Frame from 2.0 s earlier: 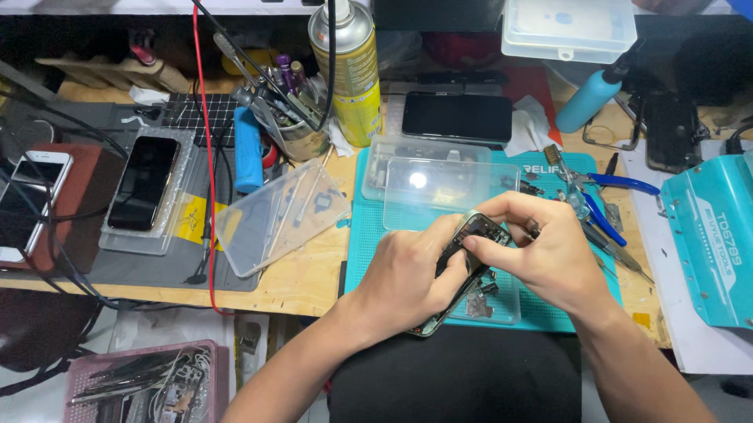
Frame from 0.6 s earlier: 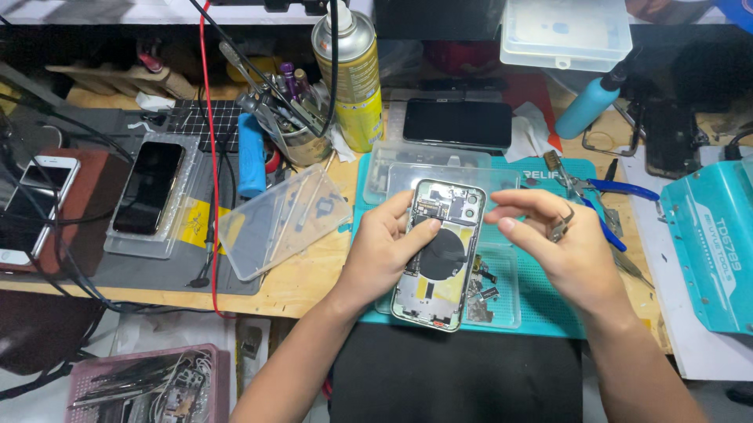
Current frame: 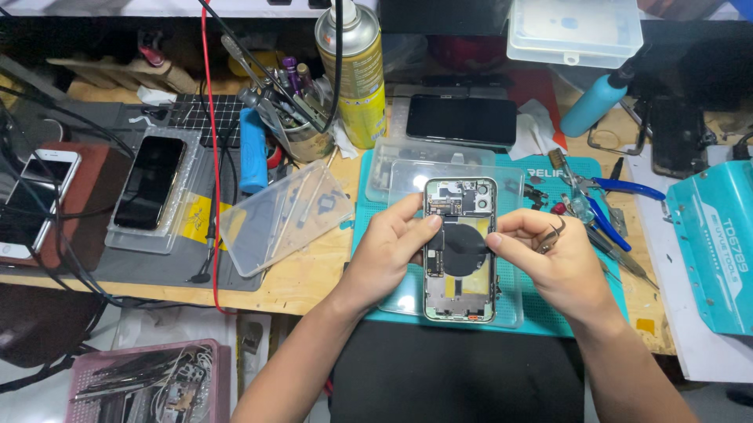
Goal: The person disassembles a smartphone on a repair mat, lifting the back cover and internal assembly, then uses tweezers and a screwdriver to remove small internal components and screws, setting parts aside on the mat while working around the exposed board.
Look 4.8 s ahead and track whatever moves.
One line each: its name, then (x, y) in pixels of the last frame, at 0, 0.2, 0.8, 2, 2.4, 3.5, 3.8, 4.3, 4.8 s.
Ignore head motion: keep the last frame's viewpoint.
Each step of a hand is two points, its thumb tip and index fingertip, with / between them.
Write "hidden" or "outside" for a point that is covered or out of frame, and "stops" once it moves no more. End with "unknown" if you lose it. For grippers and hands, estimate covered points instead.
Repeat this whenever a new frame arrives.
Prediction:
opened smartphone housing: (460, 250) (460, 250) (463, 244) (461, 223) (479, 220) (337, 193) (327, 202) (404, 194) (471, 186)
curved metal tweezers: (549, 237) (550, 237) (555, 233) (543, 280) (518, 286) (449, 269) (423, 266) (515, 255) (503, 283)
left hand: (435, 217)/(451, 210) (437, 220)/(453, 207) (440, 233)/(455, 207) (448, 246)/(451, 207) (467, 252)/(464, 211) (333, 213)/(325, 179) (323, 221)/(315, 189) (393, 216)/(395, 185) (457, 222)/(449, 179)
right hand: (492, 240)/(489, 240) (492, 239)/(489, 239) (494, 232)/(489, 229) (496, 242)/(500, 230) (497, 239)/(499, 231) (436, 261)/(439, 254) (415, 266)/(413, 259) (461, 247)/(463, 229) (467, 263)/(470, 247)

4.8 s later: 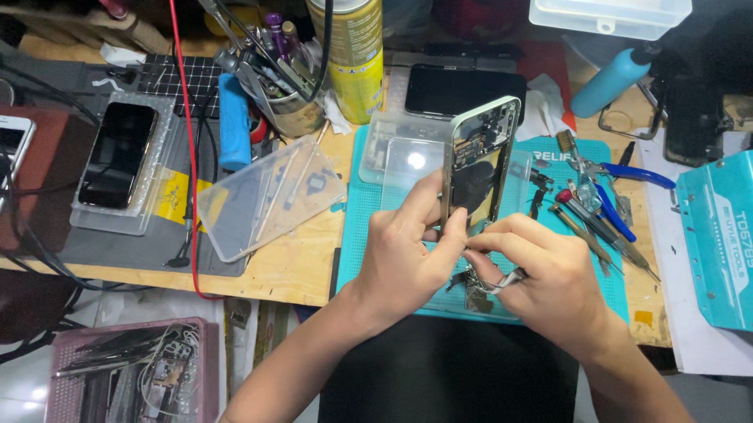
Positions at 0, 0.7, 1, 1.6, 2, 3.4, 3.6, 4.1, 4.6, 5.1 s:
opened smartphone housing: (479, 174) (482, 182) (469, 179) (511, 186) (527, 186) (484, 180) (490, 186) (505, 188) (487, 175) (487, 204)
curved metal tweezers: (508, 281) (531, 261) (596, 259) (628, 279) (537, 299) (576, 280) (605, 264) (515, 294) (503, 286) (608, 243)
left hand: (462, 214)/(455, 166) (460, 206)/(456, 160) (449, 198)/(453, 154) (472, 204)/(483, 168) (480, 206)/(492, 166) (460, 192)/(470, 158) (461, 196)/(473, 166) (474, 208)/(482, 167) (469, 202)/(470, 156) (455, 216)/(468, 179)
right hand: (469, 257)/(474, 241) (487, 252)/(496, 249) (546, 237)/(540, 256) (558, 273)/(562, 251) (489, 270)/(485, 248) (519, 246)/(527, 249) (553, 226)/(553, 228) (473, 257)/(479, 239) (458, 255)/(467, 234) (537, 212)/(549, 183)

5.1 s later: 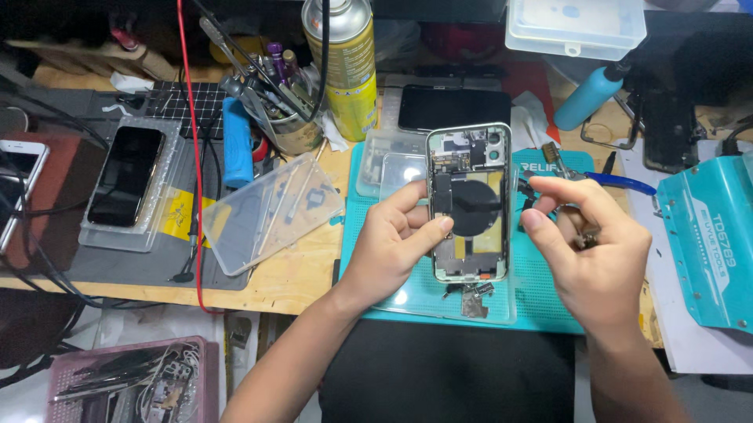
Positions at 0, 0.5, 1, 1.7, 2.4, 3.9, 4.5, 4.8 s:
opened smartphone housing: (469, 203) (457, 221) (378, 210) (461, 204) (450, 203) stops
curved metal tweezers: (586, 240) (550, 240) (510, 220) (550, 225) (529, 270) stops
brown-handled precision screwdriver: (619, 257) (619, 257) (619, 257) (607, 251) (598, 247) (614, 251) (600, 259) (632, 215)
left hand: (448, 223)/(459, 187) (436, 215)/(448, 205) (364, 199)/(374, 170) (458, 189)/(476, 174) (523, 234)/(536, 219) (478, 209)/(480, 196) (432, 197)/(436, 185) (457, 287)/(445, 268)
right hand: (524, 216)/(533, 189) (503, 239)/(500, 218) (516, 231)/(509, 209) (543, 238)/(552, 220) (587, 237)/(593, 225) (613, 213)/(612, 202) (593, 231)/(598, 223) (613, 216)/(625, 208)

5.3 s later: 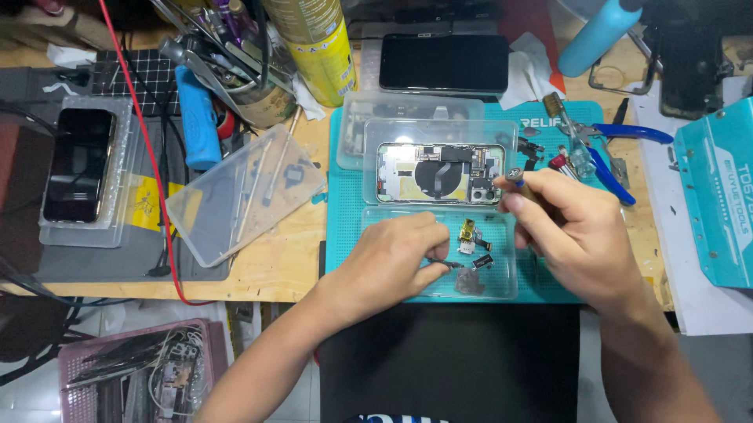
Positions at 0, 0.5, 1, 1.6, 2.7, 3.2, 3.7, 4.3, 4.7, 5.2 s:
brown-handled precision screwdriver: (529, 196) (492, 215) (517, 206) (533, 201) (548, 237) (532, 245) (526, 218) (498, 229) (522, 227) (535, 248)
small black flex-cable component: (447, 262) (425, 211) (454, 209) (467, 209) (469, 232) (474, 239) (436, 227) (451, 234) (465, 238) (464, 241)
left hand: (446, 270)/(433, 254) (421, 225)/(416, 202) (448, 225)/(445, 208) (461, 233)/(468, 190) (455, 251)/(469, 210) (460, 259)/(470, 217) (425, 247)/(432, 212) (445, 248)/(447, 220) (446, 254)/(458, 218) (455, 260)/(455, 223)
right hand: (513, 203)/(501, 189) (469, 222)/(472, 217) (480, 217)/(476, 199) (487, 218)/(487, 196) (497, 234)/(495, 217) (493, 234)/(497, 216) (494, 227)/(488, 221) (469, 244)/(465, 240) (489, 245)/(482, 237) (487, 251)/(488, 234)

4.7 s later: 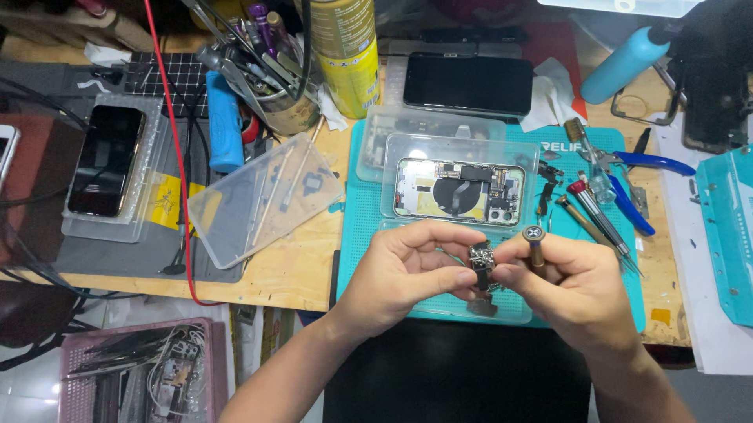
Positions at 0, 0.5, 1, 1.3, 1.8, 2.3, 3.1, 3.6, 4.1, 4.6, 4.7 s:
brown-handled precision screwdriver: (539, 253) (556, 277) (557, 276) (570, 272) (573, 275) (571, 271) (567, 274) (547, 241) (537, 233) (510, 251) (506, 257)
small black flex-cable component: (480, 260) (481, 264) (484, 265) (476, 261) (474, 263) (479, 262) (481, 265) (434, 224) (425, 231) (409, 222) (406, 221)
left hand: (463, 276)/(477, 240) (473, 284)/(475, 246) (479, 283)/(475, 246) (463, 279)/(466, 241) (460, 278)/(469, 240) (463, 282)/(470, 240) (464, 286)/(475, 242) (430, 239)/(433, 209) (421, 242)/(422, 217) (404, 235)/(402, 208) (402, 233)/(400, 206)
right hand: (504, 268)/(497, 259) (505, 276)/(507, 258) (505, 270)/(511, 259) (518, 269)/(522, 262) (517, 272)/(520, 262) (515, 273)/(520, 263) (516, 275)/(518, 268) (510, 252)/(512, 246) (515, 234)/(507, 228) (487, 265)/(491, 237) (477, 269)/(484, 237)

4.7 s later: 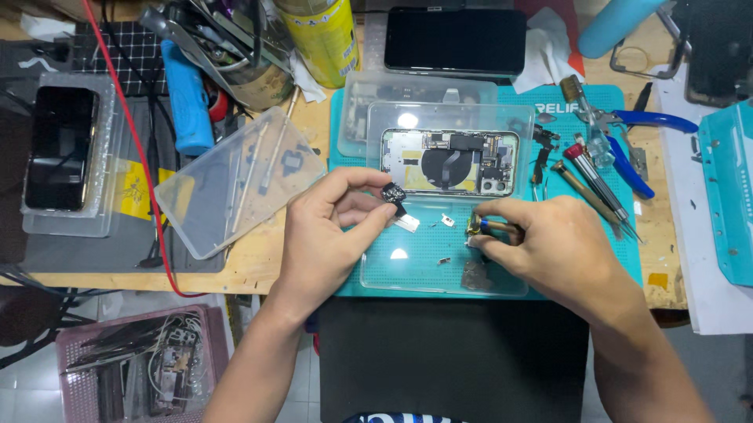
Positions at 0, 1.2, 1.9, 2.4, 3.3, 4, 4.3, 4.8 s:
brown-handled precision screwdriver: (501, 228) (544, 225) (608, 196) (549, 232) (541, 222) (540, 231) (538, 228) (481, 221)
small black flex-cable component: (393, 196) (429, 247) (426, 252) stops
small gold and silver component: (474, 226) (501, 219) (547, 179) (482, 220) (475, 211) (469, 238) (467, 240) (426, 251)
left hand: (390, 209)/(387, 180) (422, 254)/(437, 234) (425, 252)/(434, 240) (476, 251)/(490, 186) (469, 235)/(466, 199) (463, 273)/(477, 216) (470, 273)/(477, 220) (428, 272)/(432, 230)
right hand: (471, 242)/(478, 208) (524, 240)/(525, 227) (560, 210)/(573, 205) (504, 249)/(510, 232) (501, 227)/(498, 221) (505, 241)/(498, 239) (493, 235)/(487, 211) (454, 240)/(467, 245)

